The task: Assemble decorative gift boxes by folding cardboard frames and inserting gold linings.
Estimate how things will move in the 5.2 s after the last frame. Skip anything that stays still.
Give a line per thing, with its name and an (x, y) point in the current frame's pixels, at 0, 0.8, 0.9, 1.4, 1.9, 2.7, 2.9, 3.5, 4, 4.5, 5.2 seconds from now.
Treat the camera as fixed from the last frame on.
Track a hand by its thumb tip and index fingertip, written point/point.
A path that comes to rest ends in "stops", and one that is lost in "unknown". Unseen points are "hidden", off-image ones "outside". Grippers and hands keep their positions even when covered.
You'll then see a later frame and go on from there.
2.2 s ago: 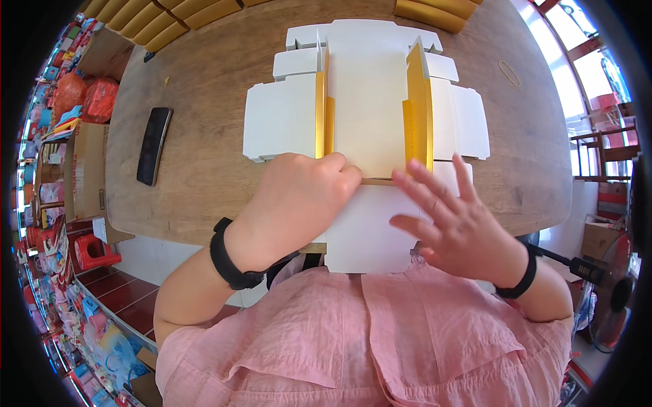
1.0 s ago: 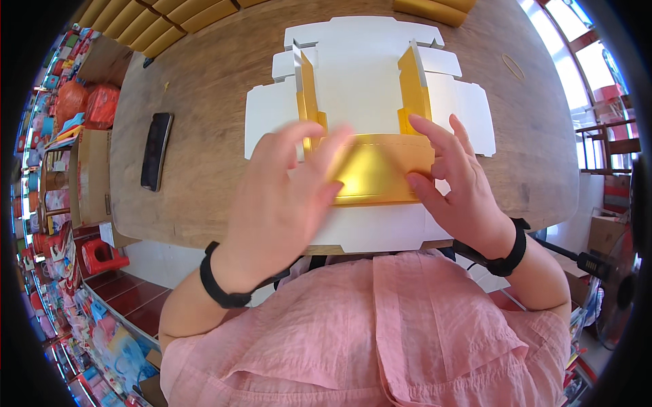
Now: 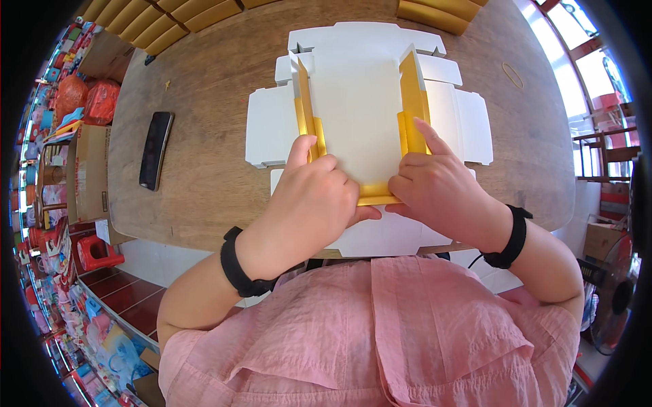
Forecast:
gold cardboard gift box: (359, 137) (364, 134) (366, 133) (368, 134) (370, 133) (373, 134) (374, 135) (369, 143) (369, 151) (366, 167) (365, 160)
left hand: (365, 217)/(340, 200) (295, 172)/(312, 141) (291, 177)/(317, 144) (312, 183)/(323, 156) (331, 161)/(333, 157) (335, 177)/(335, 173) (337, 182)/(333, 184) (333, 202)/(336, 185) (336, 207)/(331, 205) (336, 218)/(326, 216) (344, 231)/(353, 183)
right hand: (400, 206)/(408, 197) (432, 170)/(415, 144) (442, 168)/(426, 138) (444, 193)/(421, 172) (418, 174)/(419, 173) (425, 172)/(426, 173) (441, 176)/(433, 173) (412, 192)/(419, 186) (421, 236)/(406, 227) (416, 228)/(415, 233) (406, 207)/(405, 148)

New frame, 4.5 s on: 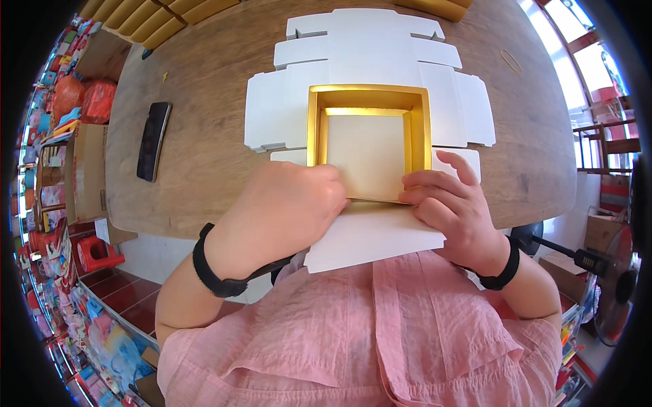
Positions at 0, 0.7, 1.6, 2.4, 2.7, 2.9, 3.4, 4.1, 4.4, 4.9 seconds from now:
left hand: (338, 201)/(328, 200) (348, 214)/(356, 161) (340, 210)/(347, 171) (355, 220)/(338, 197) (367, 217)/(338, 197) (362, 219)/(345, 192) (280, 41)/(299, 42) (301, 53)/(314, 56) (303, 58)/(314, 62) (344, 103)/(331, 97)
right hand: (421, 211)/(421, 215) (410, 188)/(408, 124) (385, 214)/(389, 160) (391, 210)/(409, 202) (396, 194)/(404, 204) (396, 194)/(403, 198) unknown

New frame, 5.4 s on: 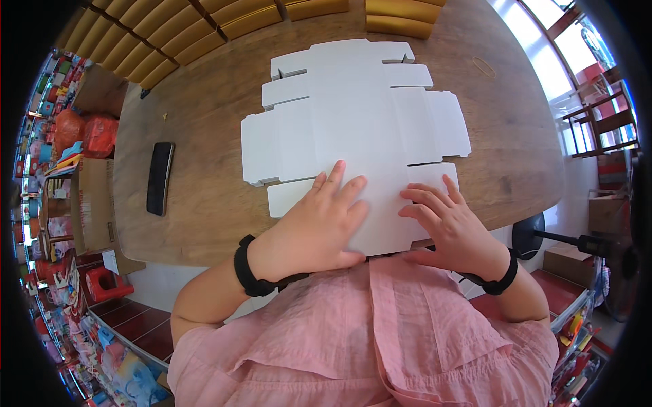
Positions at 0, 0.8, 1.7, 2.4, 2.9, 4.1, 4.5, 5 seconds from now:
gold cardboard gift box: (354, 137) (353, 126) (353, 132) (354, 131) (356, 111) (336, 115) stops
left hand: (355, 253)/(357, 212) (337, 170)/(326, 173) (342, 210)/(354, 186) (350, 201)/(351, 185) (349, 157)/(352, 140) (331, 184)/(331, 161) (329, 166)/(319, 169) (326, 188)/(333, 170)
right hand: (412, 247)/(407, 218) (397, 178)/(402, 168) (407, 203)/(401, 187) (400, 188)/(399, 186) (378, 235)/(362, 220) (397, 162)/(373, 126) (388, 155)/(397, 146) (390, 187)/(390, 173)

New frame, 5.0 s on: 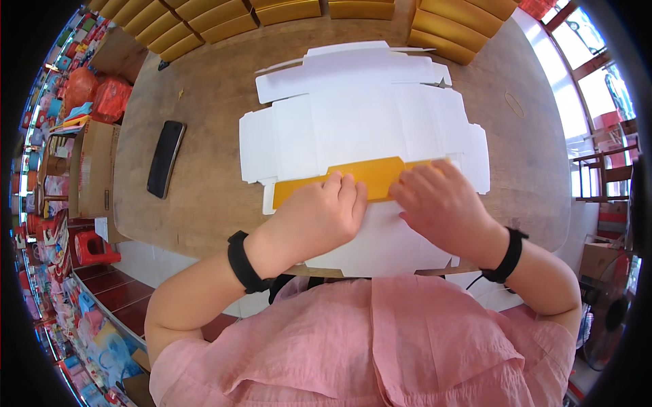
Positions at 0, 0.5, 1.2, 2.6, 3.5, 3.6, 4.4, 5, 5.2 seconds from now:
gold cardboard gift box: (359, 130) (361, 135) (363, 108) (378, 169) (389, 145) (389, 146) (391, 150) (391, 153) (380, 169)
left hand: (340, 202)/(351, 185) (341, 215)/(353, 191) (339, 146)/(348, 124) (298, 235)/(328, 179) (354, 200)/(353, 194) (353, 202)/(355, 193) (358, 208)/(362, 200) (356, 209)/(354, 206) (345, 224)/(350, 219)
right hand: (405, 212)/(408, 199) (409, 212)/(401, 195) (393, 151)/(379, 117) (433, 256)/(434, 189) (430, 191)/(430, 199) (429, 193)/(429, 200) (425, 215)/(429, 210) (429, 239)/(429, 237) (421, 233)/(428, 233)

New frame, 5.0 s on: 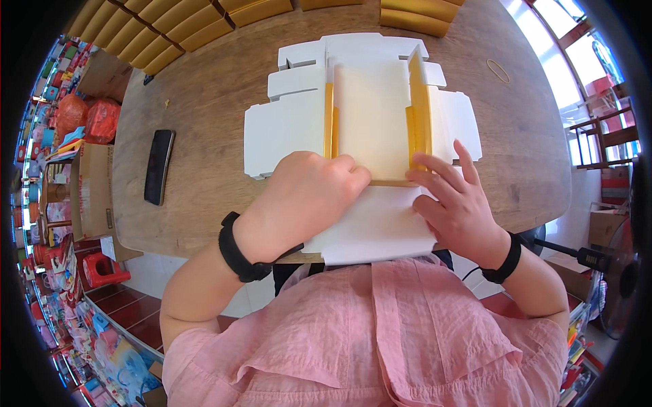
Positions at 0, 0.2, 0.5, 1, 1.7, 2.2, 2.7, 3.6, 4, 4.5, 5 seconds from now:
gold cardboard gift box: (374, 130) (365, 148) (363, 142) (363, 136) (358, 139) (359, 137) (359, 128) (345, 133) (349, 134) (356, 137) (359, 134)
left hand: (345, 191)/(343, 188) (337, 208)/(341, 203) (335, 207)/(351, 171) (355, 211)/(357, 174) (365, 211)/(344, 197) (364, 216)/(337, 203) (293, 171)/(310, 146) (312, 190)/(326, 175) (306, 155)/(304, 154) (319, 171)/(314, 167) (326, 186)/(324, 182)
right hand: (426, 215)/(424, 212) (416, 209)/(422, 208) (415, 192)/(408, 158) (415, 177)/(412, 129) (398, 203)/(408, 197) (402, 203)/(400, 195) (378, 227)/(353, 179) (403, 150)/(406, 140) (407, 168)/(411, 160) (403, 162)/(406, 158) (418, 176)/(419, 166)

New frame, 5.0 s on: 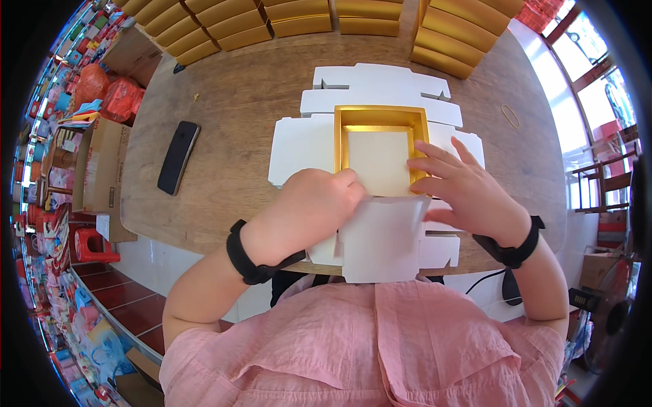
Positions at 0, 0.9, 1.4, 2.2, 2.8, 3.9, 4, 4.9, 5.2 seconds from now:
gold cardboard gift box: (380, 161) (378, 172) (376, 178) (380, 183) (377, 182) stops
left hand: (343, 203)/(342, 199) (346, 217)/(343, 216) (346, 221)/(338, 220) (353, 226)/(355, 172) (352, 238)/(363, 202) (353, 239)/(356, 219) (353, 239)/(352, 222) (368, 240)/(351, 223) (366, 237)/(355, 219)
right hand: (427, 205)/(429, 196) (419, 265)/(415, 254) (421, 245)/(418, 239) (409, 228)/(418, 170) (398, 245)/(403, 203) (390, 241)/(404, 224) (392, 242)/(408, 231) (392, 232)/(405, 234) (399, 227)/(407, 234)

